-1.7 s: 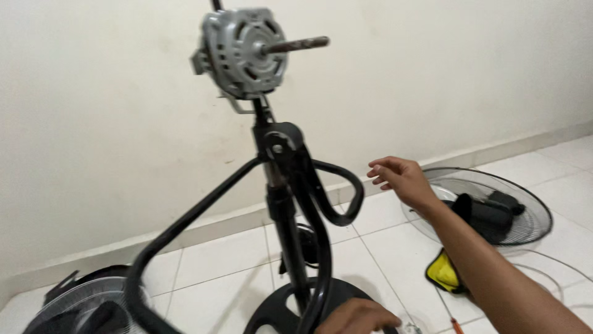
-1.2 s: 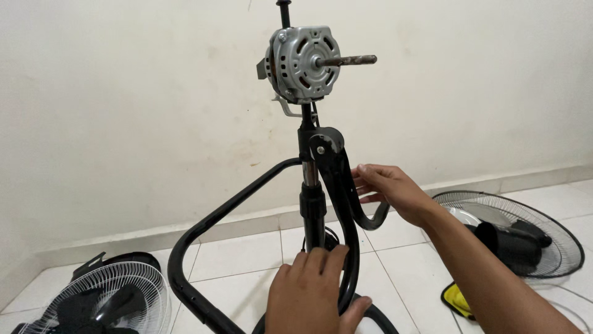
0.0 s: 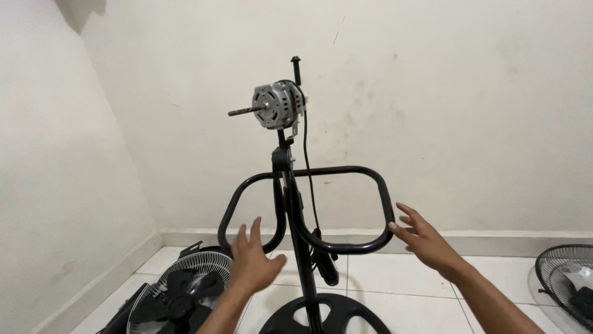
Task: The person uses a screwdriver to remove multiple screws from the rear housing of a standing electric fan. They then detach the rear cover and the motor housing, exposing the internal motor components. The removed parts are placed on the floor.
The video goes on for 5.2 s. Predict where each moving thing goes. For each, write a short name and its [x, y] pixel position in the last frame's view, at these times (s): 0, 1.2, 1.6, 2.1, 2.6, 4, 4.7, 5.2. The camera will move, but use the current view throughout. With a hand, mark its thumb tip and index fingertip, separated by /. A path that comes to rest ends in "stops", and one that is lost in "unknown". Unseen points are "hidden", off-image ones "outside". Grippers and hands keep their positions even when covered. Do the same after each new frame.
black standing fan with exposed motor: [293, 202] [315, 200] [306, 200] [313, 194] [315, 207] [316, 195] stops
long screwdriver with orange-red handle: hidden hidden hidden hidden hidden hidden [360, 181] [335, 179]
left hand: [285, 259]/[256, 216] [292, 231]/[270, 201] [301, 328]/[293, 293] [227, 266]/[217, 245] [334, 273]/[312, 276] [425, 263]/[421, 246] [290, 157]/[285, 151] [300, 163]/[288, 142]
right hand: [389, 223]/[398, 209] [430, 207]/[419, 213] [398, 217]/[385, 217] [334, 272]/[349, 263] [443, 249]/[439, 252] unknown

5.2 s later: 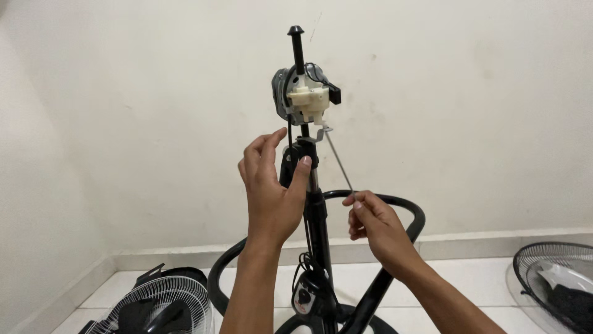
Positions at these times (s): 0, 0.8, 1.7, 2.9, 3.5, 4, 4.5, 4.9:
black standing fan with exposed motor: [315, 204] [329, 209] [329, 211] [328, 209] [327, 212] stops
long screwdriver with orange-red handle: [349, 185] [349, 191] [364, 210] [350, 187] [345, 192] [344, 193] [343, 192] [348, 190]
left hand: [308, 162]/[288, 133] [337, 133]/[329, 137] [328, 153]/[333, 129] [343, 168]/[328, 129] stops
right hand: [356, 203]/[344, 210] [350, 213]/[344, 217] [362, 228]/[355, 229] [356, 206]/[340, 210] [350, 208]/[332, 212] [349, 207]/[335, 216] [349, 208]/[337, 217] [354, 205]/[345, 216]

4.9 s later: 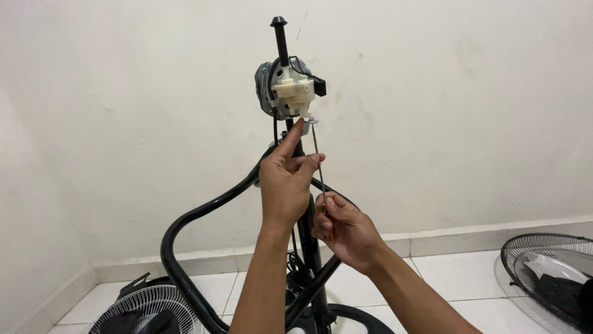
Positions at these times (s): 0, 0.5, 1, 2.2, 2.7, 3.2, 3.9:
right hand: [328, 196]/[320, 207] [320, 198]/[307, 204] [320, 204]/[316, 207] [324, 205]/[309, 204] [315, 205]/[310, 192] [313, 205]/[304, 196] [310, 220]/[305, 217]

